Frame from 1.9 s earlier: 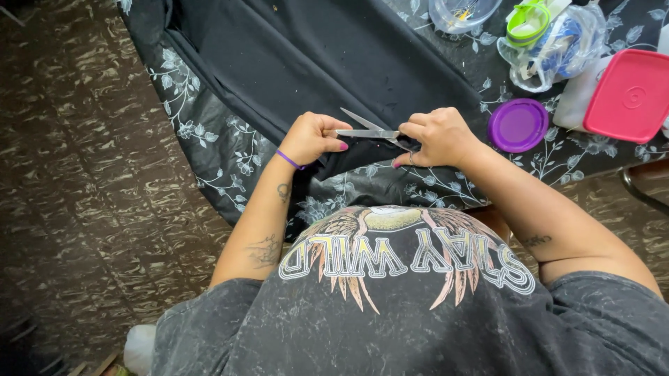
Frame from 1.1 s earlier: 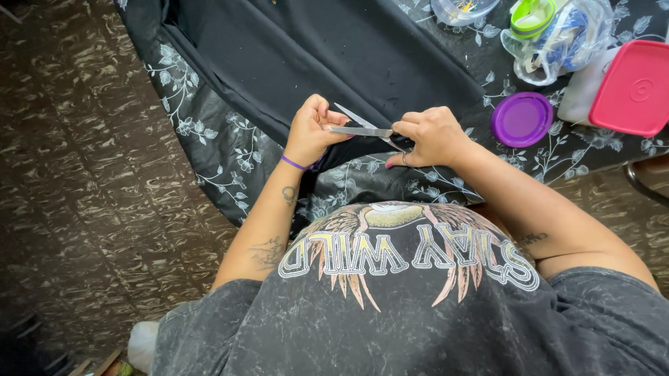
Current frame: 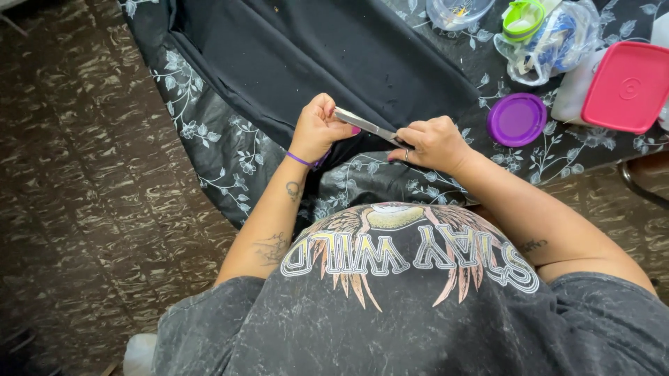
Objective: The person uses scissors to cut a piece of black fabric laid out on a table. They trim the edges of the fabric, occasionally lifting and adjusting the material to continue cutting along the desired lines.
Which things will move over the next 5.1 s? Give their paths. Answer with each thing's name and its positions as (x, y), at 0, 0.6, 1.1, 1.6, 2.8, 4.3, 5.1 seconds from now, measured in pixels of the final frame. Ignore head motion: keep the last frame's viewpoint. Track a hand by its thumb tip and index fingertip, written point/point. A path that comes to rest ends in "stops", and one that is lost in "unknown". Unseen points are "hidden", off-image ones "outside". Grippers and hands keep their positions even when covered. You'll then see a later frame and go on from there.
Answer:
metal scissors: (377, 131) (443, 121) (470, 114) (484, 152) (394, 241) (413, 203) (426, 189)
black trouser fabric: (311, 63) (310, 60) (306, 52) (285, 42) stops
left hand: (355, 129)/(330, 114) (340, 111)/(315, 103) (330, 115)/(308, 112) (391, 216)/(393, 199) (331, 242)/(364, 209) (333, 213)/(365, 206) (333, 209)/(367, 205)
right hand: (386, 155)/(403, 139) (435, 158)/(455, 135) (450, 148)/(471, 132) (456, 173)/(470, 169) (374, 246)/(375, 252) (389, 202)/(391, 208) (401, 187)/(405, 198)

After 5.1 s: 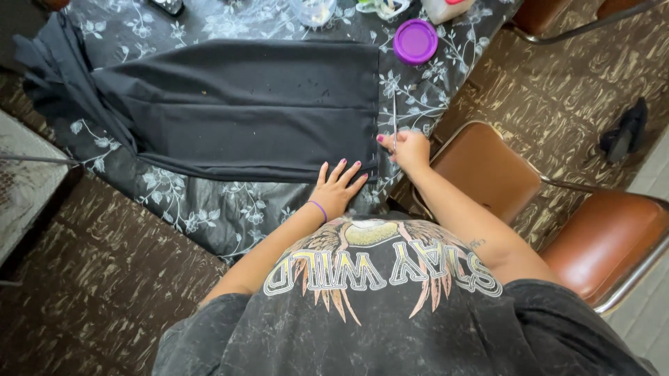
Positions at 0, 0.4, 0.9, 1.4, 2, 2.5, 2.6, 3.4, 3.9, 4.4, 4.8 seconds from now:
metal scissors: (395, 125) (426, 147) (418, 136) (394, 120) (383, 110) (377, 106) (377, 106) (375, 99) stops
black trouser fabric: (222, 109) (222, 109) (222, 109) (215, 113) (213, 109) stops
left hand: (344, 200)/(366, 177) (376, 125)/(365, 89) (372, 111)/(376, 53) (365, 83)/(365, 52) (360, 79)/(360, 69) (359, 89)/(355, 73) (353, 86)/(353, 67) (360, 85)/(354, 67) stops
right hand: (377, 138)/(387, 146) (410, 158)/(413, 166) (402, 155)/(408, 154) (380, 143)/(395, 148) (372, 137)/(390, 133) (367, 134)/(384, 118) (368, 134)/(382, 117) (365, 125)/(384, 108) (365, 127)/(386, 112) (368, 124)/(387, 116) (373, 122)/(386, 115)

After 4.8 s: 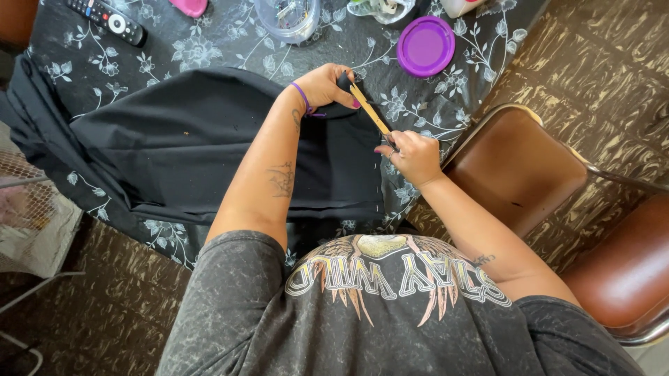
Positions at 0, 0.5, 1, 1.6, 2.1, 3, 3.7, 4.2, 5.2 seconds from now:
metal scissors: (376, 119) (377, 119) (374, 115) (377, 108) (432, 124) (460, 158) (424, 219) (419, 225) (403, 145)
black trouser fabric: (194, 146) (194, 148) (194, 148) (196, 147) (205, 140) (207, 141) (207, 141) (207, 141) (200, 157)
left hand: (356, 106)/(349, 88) (357, 107)/(351, 88) (357, 107)/(351, 86) (360, 104)/(360, 91) (367, 80)/(365, 57) (390, 201)/(376, 147) (367, 235)/(367, 191) (274, 221)/(260, 195) (358, 213)/(364, 202)
right hand: (374, 148)/(390, 140) (365, 155)/(390, 132) (361, 151)/(387, 128) (369, 146)/(391, 131) (407, 154)/(430, 147) (433, 183)/(453, 177) (407, 240)/(421, 232) (404, 251)/(423, 223) (398, 185)/(414, 161)

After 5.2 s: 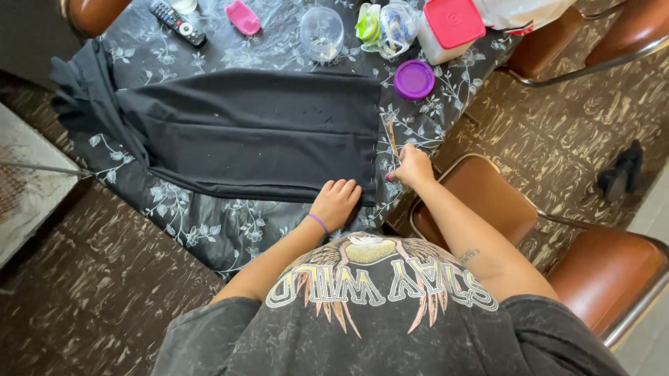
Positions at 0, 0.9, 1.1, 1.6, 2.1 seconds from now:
metal scissors: (394, 146) (386, 160) (384, 162) (386, 168) (385, 160)
black trouser fabric: (225, 132) (208, 130) (209, 130) (203, 126) (189, 125)
left hand: (352, 198)/(359, 188) (265, 156)/(262, 165) (281, 158)/(273, 166) (252, 138)/(248, 148) (226, 167)/(201, 174)
right hand: (388, 181)/(402, 161) (385, 185)/(394, 175) (381, 189)/(390, 177) (385, 194)/(394, 182) (385, 187)/(392, 177)

